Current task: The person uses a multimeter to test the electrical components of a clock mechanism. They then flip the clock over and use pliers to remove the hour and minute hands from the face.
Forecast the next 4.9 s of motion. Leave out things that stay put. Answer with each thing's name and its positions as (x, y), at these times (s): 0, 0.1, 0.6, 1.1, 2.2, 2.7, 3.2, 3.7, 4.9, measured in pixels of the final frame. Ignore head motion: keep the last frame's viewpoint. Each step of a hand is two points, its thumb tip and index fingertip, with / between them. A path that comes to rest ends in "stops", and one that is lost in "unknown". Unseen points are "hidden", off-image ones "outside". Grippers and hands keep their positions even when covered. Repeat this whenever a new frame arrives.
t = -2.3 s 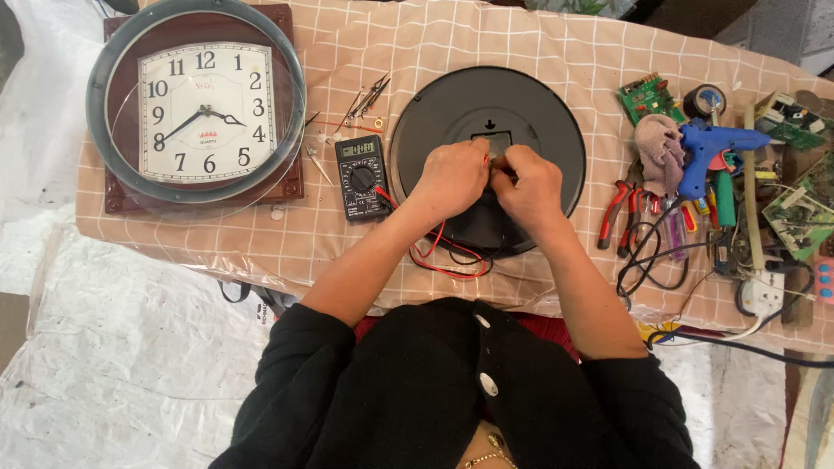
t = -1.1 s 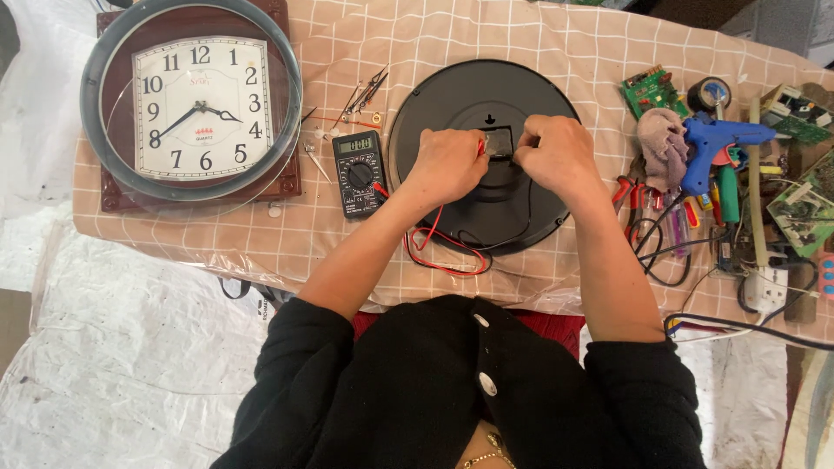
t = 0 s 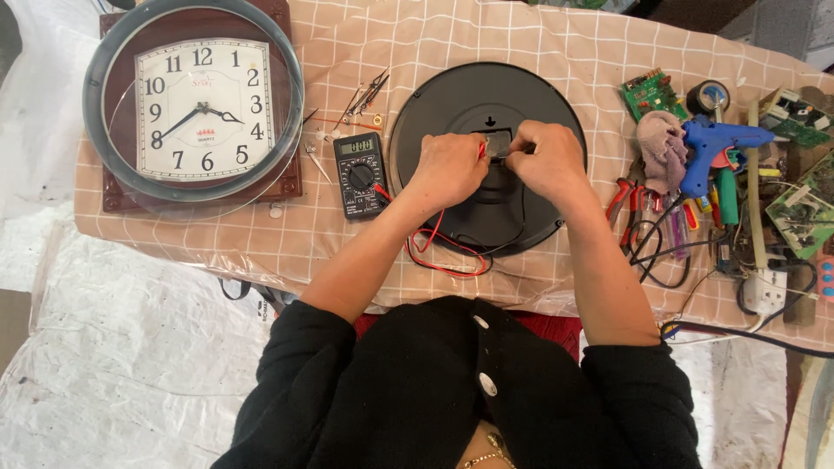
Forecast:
red multimeter probe: (482, 150) (481, 150) (482, 151) (483, 151) (459, 128) stops
black multimeter probe: (516, 151) (514, 151) (514, 154) (528, 153) (543, 129) (537, 130) stops
left hand: (481, 155)/(473, 164) (480, 155)/(474, 165) (480, 155)/(472, 167) (481, 156)/(474, 165) (472, 130)/(472, 128) stops
right hand: (517, 158)/(512, 156) (512, 157)/(504, 156) (511, 159)/(503, 157) (528, 159)/(522, 159) (535, 130)/(532, 122) (527, 131)/(526, 124) (525, 131)/(522, 125) stops

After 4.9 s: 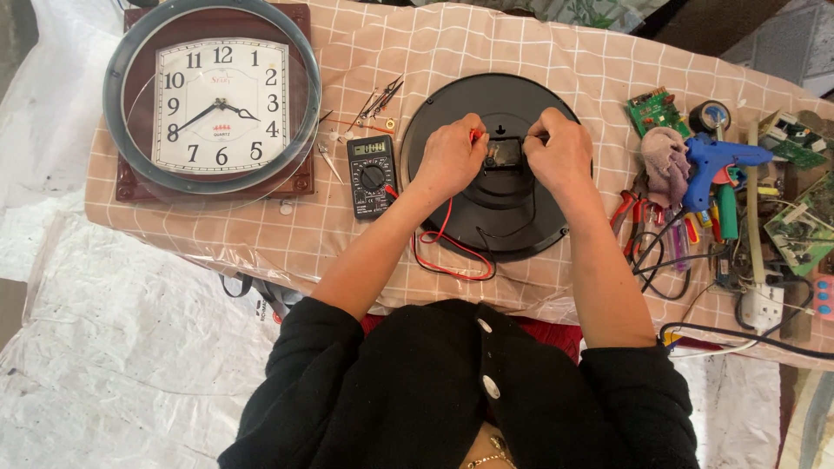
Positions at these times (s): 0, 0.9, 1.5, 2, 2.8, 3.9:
red multimeter probe: (474, 133) (461, 160) (420, 180) (328, 195) stops
black multimeter probe: (540, 137) (492, 190) (429, 176) (337, 212) (335, 214) (342, 212)
left hand: (484, 136)/(483, 135) (468, 181)/(469, 150) (428, 190)/(422, 159) (338, 208)/(324, 178) (342, 223)/(332, 192) (352, 223)/(338, 197)
right hand: (532, 141)/(531, 137) (478, 175)/(477, 172) (417, 249)/(417, 202) (537, 447)/outside (540, 291)/(511, 318) (499, 403)/(469, 420)

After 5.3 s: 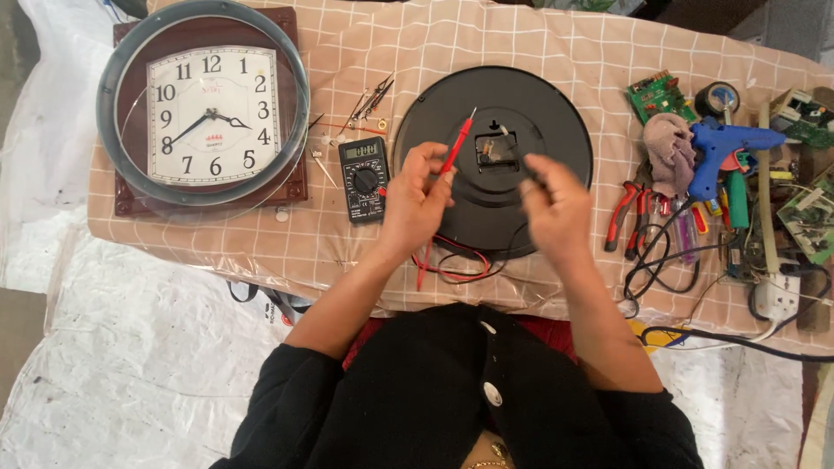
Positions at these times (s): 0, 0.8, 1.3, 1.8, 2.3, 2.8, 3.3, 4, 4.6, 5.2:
red multimeter probe: (455, 150) (464, 144) (470, 137) (472, 132) (468, 129) (465, 125) (463, 125) (464, 141) (474, 151) (478, 146)
black multimeter probe: (437, 179) (539, 148) (529, 139) (528, 132) (525, 127) (522, 129) (521, 130) (531, 155) (524, 156) (518, 156)
left hand: (447, 175)/(445, 151) (457, 149)/(457, 146) (464, 140)/(460, 142) (467, 129)/(458, 139) (470, 130)/(464, 133) (478, 131)/(476, 126) (474, 132)/(478, 124) (479, 151)/(481, 146) (482, 156)/(480, 156) (479, 148)/(473, 152)
right hand: (522, 186)/(521, 161) (536, 148)/(536, 139) (531, 144)/(532, 136) (535, 133)/(531, 132) (533, 127)/(529, 127) (533, 127)/(528, 128) (534, 126)/(531, 132) (538, 154)/(529, 154) (534, 159)/(531, 159) (533, 158)/(536, 158)

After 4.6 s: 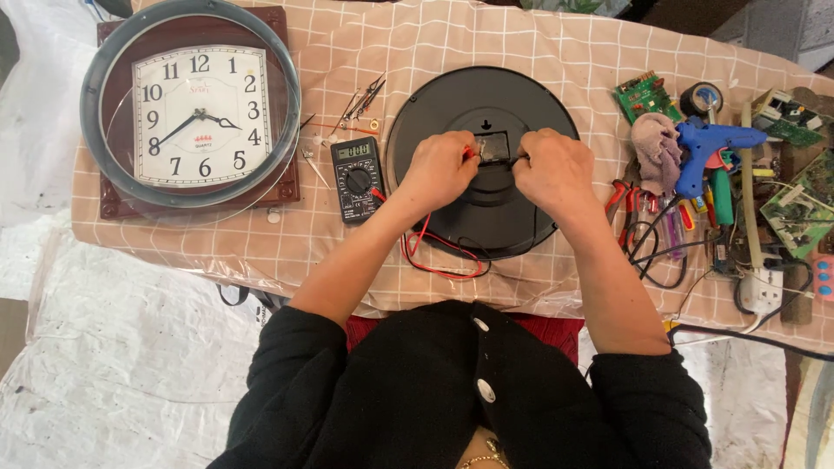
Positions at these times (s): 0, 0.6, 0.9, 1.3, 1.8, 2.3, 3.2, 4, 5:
red multimeter probe: (468, 152) (471, 148) (470, 147) (470, 146) (469, 146) (469, 146) (470, 145) (472, 145) (416, 158)
left hand: (476, 158)/(474, 158) (472, 150)/(467, 154) (471, 150)/(467, 153) (473, 150)/(466, 153) (471, 150)/(465, 156) (471, 151)/(465, 156) (472, 150)/(464, 156) (473, 149)/(465, 154) (438, 158)/(444, 147)
right hand: (527, 161)/(524, 160) (526, 159)/(529, 160) (528, 155)/(528, 156) (527, 155)/(528, 155) (528, 155)/(527, 155) (527, 154)/(525, 156) (529, 155)/(526, 155) (527, 155)/(527, 156) (510, 160)/(501, 149)

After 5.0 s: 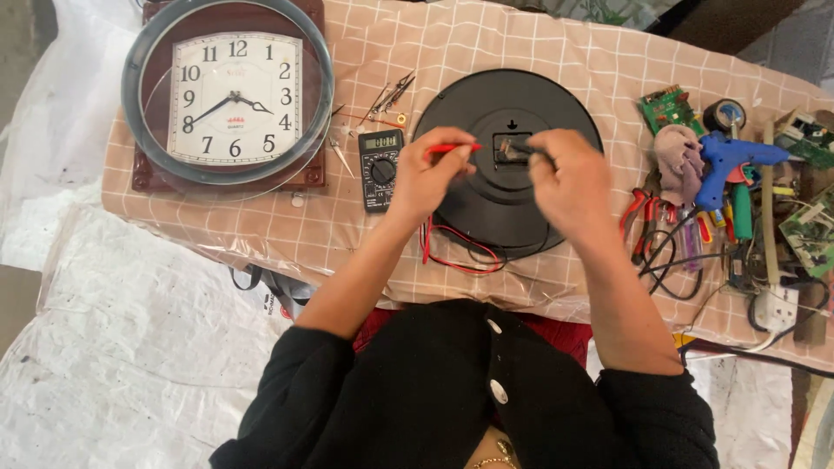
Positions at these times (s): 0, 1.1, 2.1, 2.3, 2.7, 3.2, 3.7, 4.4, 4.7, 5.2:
red multimeter probe: (446, 149) (327, 213) (335, 194) (333, 190) (333, 191) (333, 198) stops
black multimeter probe: (534, 152) (333, 202) (345, 204) (347, 209) (350, 214) hidden hidden (355, 199) stops
left hand: (467, 150)/(473, 140) (344, 212)/(331, 187) (357, 220)/(333, 186) (368, 215)/(342, 187) (376, 215)/(353, 186) (420, 220)/(413, 184) (415, 219)/(413, 183) (442, 185)/(458, 147) (510, 189)/(515, 144) (525, 195)/(520, 141)
right hand: (537, 158)/(529, 146) (552, 172)/(573, 144) (556, 185)/(595, 160) (554, 185)/(592, 160) (517, 189)/(567, 140) (477, 194)/(531, 128) (487, 187)/(545, 127) (500, 188)/(536, 137) (581, 161)/(618, 138) (599, 174)/(623, 159)

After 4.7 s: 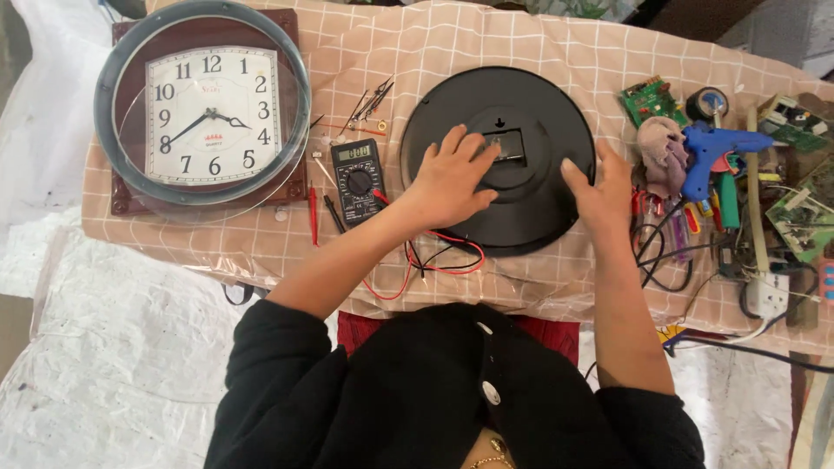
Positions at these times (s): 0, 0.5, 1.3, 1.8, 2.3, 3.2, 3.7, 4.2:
round wall clock with black back: (498, 160) (497, 160) (501, 157) (507, 149) (505, 152) (533, 126) (603, 88) (533, 97)
left hand: (492, 197)/(494, 152) (507, 202)/(499, 147) (507, 205)/(496, 146) (507, 193)/(492, 135) (508, 192)/(494, 136) (520, 179)/(506, 117) (544, 113)/(538, 71) (485, 101)/(540, 98)
right hand: (562, 163)/(597, 138) (581, 175)/(605, 159) (595, 161)/(604, 158) (593, 169)/(615, 133) (597, 162)/(604, 145) (590, 165)/(642, 114) (604, 144)/(715, 37) (479, 182)/(455, 134)

